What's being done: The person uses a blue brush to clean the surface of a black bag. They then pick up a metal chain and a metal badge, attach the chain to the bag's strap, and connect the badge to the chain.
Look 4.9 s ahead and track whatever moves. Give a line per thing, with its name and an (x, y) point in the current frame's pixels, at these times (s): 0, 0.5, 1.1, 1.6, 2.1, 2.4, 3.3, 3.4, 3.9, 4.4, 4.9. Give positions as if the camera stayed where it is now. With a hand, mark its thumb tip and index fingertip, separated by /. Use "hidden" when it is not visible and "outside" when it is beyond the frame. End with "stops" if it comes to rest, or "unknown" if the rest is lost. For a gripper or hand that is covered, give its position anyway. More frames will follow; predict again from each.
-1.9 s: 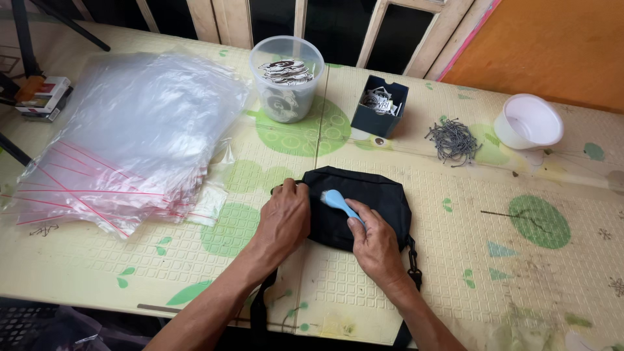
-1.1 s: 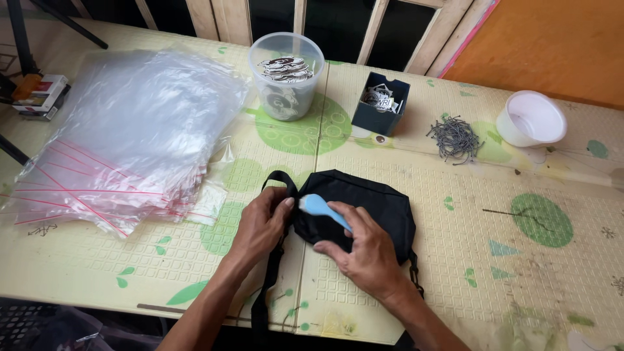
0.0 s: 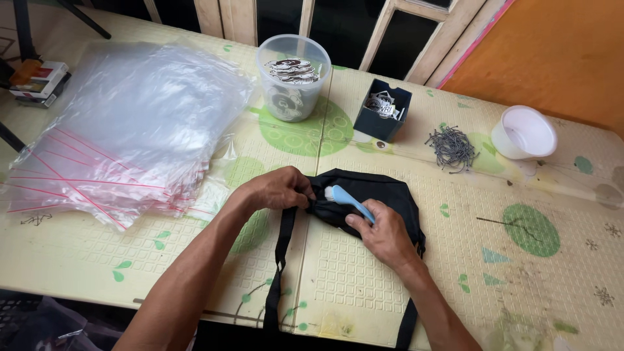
light blue brush: (348, 200) (310, 248) (317, 217) (340, 232) (467, 276) (475, 271) (441, 239) (439, 236) (419, 244) (456, 243) (423, 266)
black shoulder bag with strap: (365, 206) (365, 208) (363, 208) (364, 209) (366, 211) (380, 211) (370, 206) (368, 206) (369, 207) (368, 205) (362, 206)
left hand: (306, 205)/(313, 203) (308, 206)/(312, 205) (305, 208)/(311, 208) (303, 205)/(311, 206) (299, 209)/(312, 212) (398, 233)/(382, 213) (408, 236)/(430, 226) (408, 238)/(428, 227) (406, 236)/(428, 228) (405, 234)/(431, 220) (408, 249)/(422, 238)
right hand: (349, 218)/(358, 218) (330, 246)/(310, 243) (332, 229)/(319, 215) (363, 258)/(352, 230) (479, 307)/(474, 275) (462, 292)/(471, 285) (445, 259)/(441, 259) (444, 250)/(446, 231) (428, 261)/(418, 241) (460, 259)/(466, 241) (417, 284)/(425, 298)

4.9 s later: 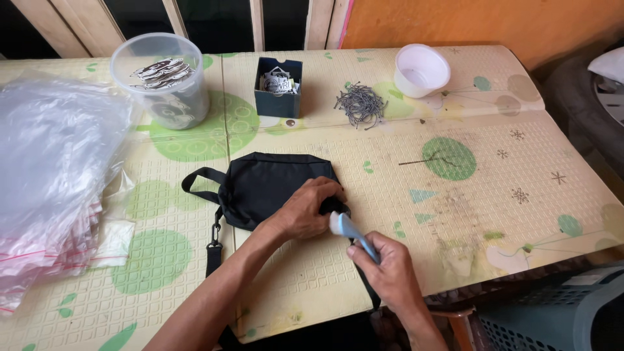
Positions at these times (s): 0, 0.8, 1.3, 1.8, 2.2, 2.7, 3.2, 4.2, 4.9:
light blue brush: (350, 231) (379, 206) (377, 173) (300, 178) (255, 221) (265, 222) (285, 166) (297, 179) (330, 162)
black shoulder bag with strap: (278, 192) (329, 171) (294, 189) (289, 200) stops
left hand: (334, 219)/(345, 204) (283, 194)/(295, 180) (211, 223)/(211, 212) (255, 230)/(235, 219) (257, 234)/(232, 218) (259, 234)/(232, 218) (260, 235)/(228, 219) (268, 238)/(241, 212) (268, 238)/(241, 211)
right hand: (349, 250)/(358, 261) (382, 207)/(355, 208) (355, 189)/(371, 203) (308, 183)/(311, 177) (270, 209)/(253, 211) (279, 211)/(261, 213) (304, 171)/(290, 159) (313, 182)/(297, 177) (347, 167)/(331, 159)

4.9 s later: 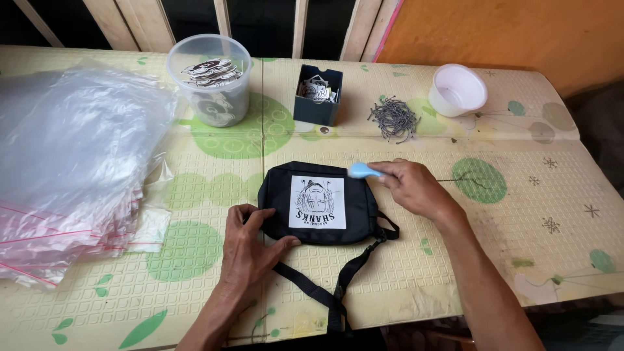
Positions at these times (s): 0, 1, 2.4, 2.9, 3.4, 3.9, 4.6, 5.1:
light blue brush: (364, 172) (266, 190) (362, 214) (254, 223) (267, 208) (253, 220) (279, 192) (274, 197)
left hand: (297, 240)/(273, 212) (297, 239)/(271, 220) (249, 232)/(257, 209) (239, 209)/(250, 203) (241, 212)/(256, 218) (254, 201)/(272, 201) (243, 202)/(262, 198) (233, 221)/(254, 198)
right hand: (381, 178)/(365, 169) (281, 196)/(266, 180) (384, 242)/(372, 210) (285, 232)/(259, 216) (293, 225)/(273, 201) (285, 230)/(257, 213) (295, 211)/(287, 185) (295, 208)/(278, 196)

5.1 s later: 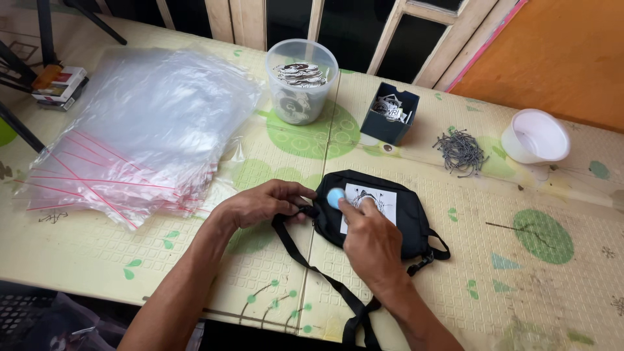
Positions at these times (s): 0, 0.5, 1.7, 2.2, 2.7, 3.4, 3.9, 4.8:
light blue brush: (337, 200) (317, 215) (331, 201) (316, 217) (329, 217) (315, 216) (312, 219) (449, 237)
left hand: (294, 212)/(316, 197) (301, 226)/(296, 187) (293, 226)/(298, 201) (291, 226)/(302, 208) (293, 214)/(302, 210) (301, 232)/(294, 221) (302, 228)/(290, 223) (306, 209)/(298, 190)
right hand: (355, 216)/(341, 200) (333, 230)/(324, 210) (344, 223)/(340, 201) (332, 237)/(327, 210) (343, 239)/(341, 212) (333, 228)/(321, 214) (330, 238)/(321, 216) (459, 260)/(456, 237)

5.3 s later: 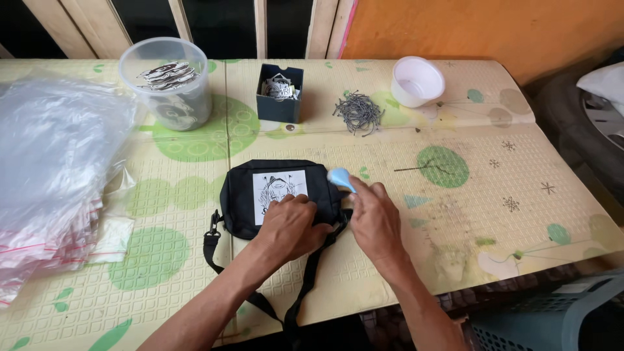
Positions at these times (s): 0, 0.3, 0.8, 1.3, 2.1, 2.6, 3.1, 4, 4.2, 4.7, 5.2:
light blue brush: (342, 179) (369, 184) (360, 178) (347, 194) (353, 200) (350, 201) (347, 191) (358, 194) (353, 197) (344, 189) (340, 197)
left hand: (328, 230)/(310, 220) (339, 210)/(324, 192) (320, 192)/(322, 185) (318, 191)/(319, 185) (318, 201)/(320, 185) (311, 201)/(320, 198) (319, 191)/(315, 197) (330, 219)/(326, 216) (333, 220)/(333, 214) stops
right hand: (354, 197)/(349, 179) (366, 196)/(375, 180) (371, 186)/(362, 185) (354, 195)/(348, 191) (366, 212)/(361, 196) (361, 207)/(356, 195) (361, 200)/(354, 187) (370, 207)/(369, 202) (364, 209)/(363, 196) (357, 194)/(354, 190) (352, 200)/(346, 202)

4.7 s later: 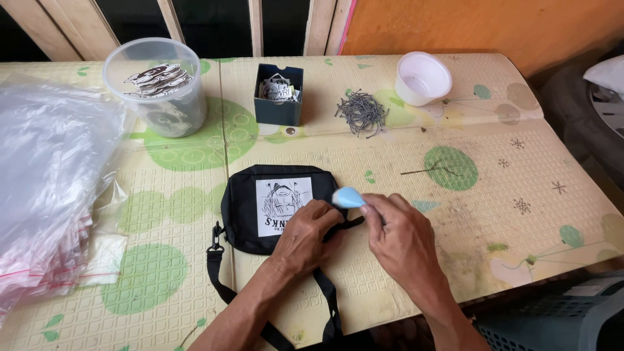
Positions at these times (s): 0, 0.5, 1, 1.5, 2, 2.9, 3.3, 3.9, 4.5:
light blue brush: (350, 199) (344, 206) (357, 197) (353, 209) (338, 208) (362, 204) (354, 214) (357, 218) (359, 229)
left hand: (341, 232)/(340, 224) (339, 231)/(338, 228) (333, 220)/(330, 207) (308, 195)/(312, 190) (307, 198)/(314, 191) (329, 228)/(324, 206) (326, 235)/(331, 213) (333, 227)/(334, 210) (331, 234)/(327, 217)
right hand: (363, 205)/(361, 200) (358, 210)/(351, 211) (376, 200)/(368, 199) (361, 223)/(363, 206) (350, 221)/(348, 206) (370, 216)/(369, 201) (365, 226)/(365, 212) (367, 231)/(366, 217) (372, 238)/(366, 229)

